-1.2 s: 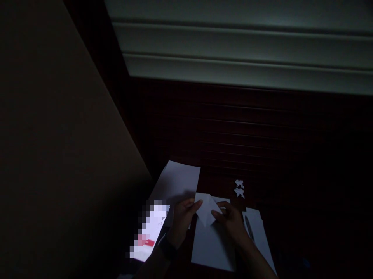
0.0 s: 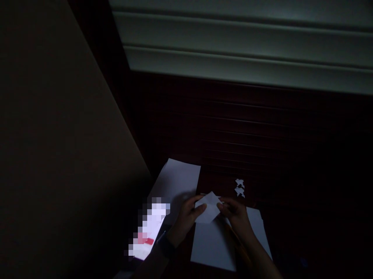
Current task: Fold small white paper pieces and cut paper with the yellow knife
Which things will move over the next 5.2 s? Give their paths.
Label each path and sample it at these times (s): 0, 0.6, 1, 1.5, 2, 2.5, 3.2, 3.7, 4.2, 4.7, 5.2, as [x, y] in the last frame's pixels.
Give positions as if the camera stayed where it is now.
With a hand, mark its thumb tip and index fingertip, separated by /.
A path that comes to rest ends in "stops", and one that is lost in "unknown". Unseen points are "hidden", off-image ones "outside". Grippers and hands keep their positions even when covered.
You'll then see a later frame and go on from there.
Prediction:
left hand: [206, 205]/[208, 196] [207, 206]/[210, 205] [207, 205]/[211, 207] [207, 205]/[210, 209] [209, 208]/[211, 209] [208, 209]/[208, 205] [208, 210]/[209, 200] [205, 202]/[208, 197] [207, 204]/[210, 203] [207, 209]/[210, 211] [208, 213]/[211, 206]
right hand: [221, 203]/[218, 201] [223, 205]/[222, 204] [225, 204]/[226, 202] [217, 206]/[215, 208] [218, 206]/[214, 205] [219, 207]/[212, 208] [214, 215]/[207, 205] [214, 214]/[208, 203] [222, 204]/[217, 202] [216, 212]/[214, 204] [217, 212]/[215, 205]

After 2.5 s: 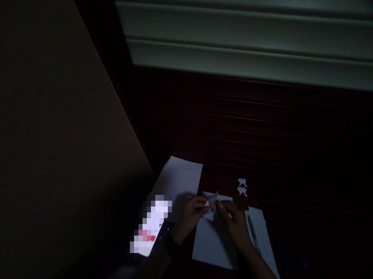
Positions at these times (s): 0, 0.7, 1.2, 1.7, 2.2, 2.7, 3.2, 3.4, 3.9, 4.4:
small white paper piece: [212, 205] [210, 202] [208, 205] [213, 209] [211, 211] [212, 214] [209, 209] [209, 209] [208, 207] [206, 205]
left hand: [211, 207]/[210, 203] [210, 209]/[211, 198] [207, 200]/[210, 196] [209, 203]/[212, 202] [210, 208]/[212, 210] [210, 212]/[213, 205] [208, 204]/[211, 203] stops
right hand: [221, 206]/[215, 206] [217, 214]/[210, 204] [216, 213]/[211, 202] [225, 203]/[219, 200] [218, 211]/[216, 202] [219, 211]/[217, 203] [218, 211]/[216, 202] [220, 209]/[216, 202] [217, 211]/[213, 206] [216, 213]/[209, 208]

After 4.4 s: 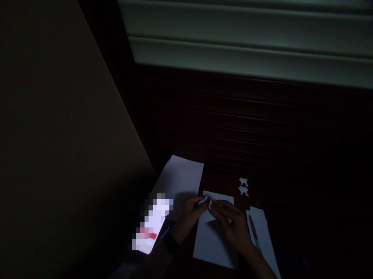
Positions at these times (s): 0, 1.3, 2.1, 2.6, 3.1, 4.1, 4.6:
small white paper piece: [207, 205] [210, 213] [210, 221] [210, 221] [209, 213] [211, 212] [213, 212]
left hand: [210, 203]/[211, 205] [207, 215]/[212, 204] [206, 219]/[214, 211] [206, 219]/[213, 211] [204, 211]/[212, 202] [207, 200]/[213, 201] [212, 205]/[215, 202]
right hand: [217, 212]/[211, 208] [218, 211]/[218, 215] [219, 216]/[217, 226] [219, 216]/[217, 226] [216, 214]/[215, 213] [217, 210]/[216, 213] [216, 212]/[218, 216]

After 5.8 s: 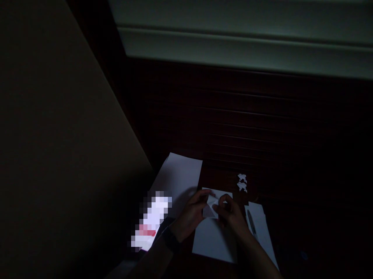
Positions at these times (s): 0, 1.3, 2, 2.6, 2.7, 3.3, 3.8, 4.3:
left hand: [209, 204]/[211, 192] [207, 203]/[211, 196] [213, 203]/[213, 197] [210, 205]/[215, 201] [209, 205]/[216, 201] [212, 206]/[221, 202] [211, 207]/[220, 204] [211, 207]/[218, 205]
right hand: [216, 205]/[221, 207] [217, 205]/[214, 206] [217, 205]/[218, 204] [219, 207]/[215, 205] [219, 208]/[215, 205] [223, 210]/[216, 205] stops

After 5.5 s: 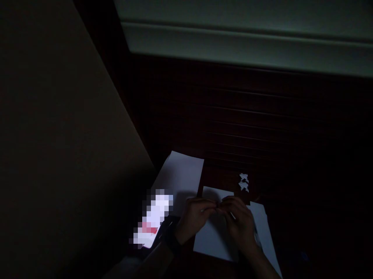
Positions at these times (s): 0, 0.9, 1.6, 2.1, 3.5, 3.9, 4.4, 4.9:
left hand: [215, 208]/[221, 207] [216, 204]/[213, 210] [215, 203]/[213, 208] [215, 205]/[212, 208] [216, 207]/[212, 203] [216, 208]/[214, 209] [215, 208]/[212, 205] [219, 215]/[214, 208]

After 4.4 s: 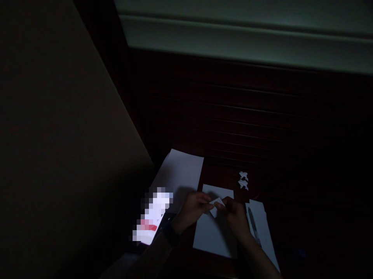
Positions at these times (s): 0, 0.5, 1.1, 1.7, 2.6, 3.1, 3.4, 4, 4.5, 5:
small white paper piece: [216, 205] [216, 208] [216, 207] [216, 208] [215, 204] [212, 207] [211, 208] stops
left hand: [215, 205]/[212, 203] [218, 212]/[213, 206] [216, 208]/[212, 210] [214, 207]/[213, 210] [214, 201]/[212, 205] [213, 199]/[212, 199] [212, 199]/[211, 200] stops
right hand: [218, 202]/[219, 209] [217, 203]/[219, 209] [217, 204]/[218, 208] [216, 208]/[215, 204] [217, 204]/[220, 199] [217, 210]/[216, 198] [220, 211]/[217, 201] [218, 211]/[211, 211] [217, 209]/[213, 207] [217, 207]/[211, 204]

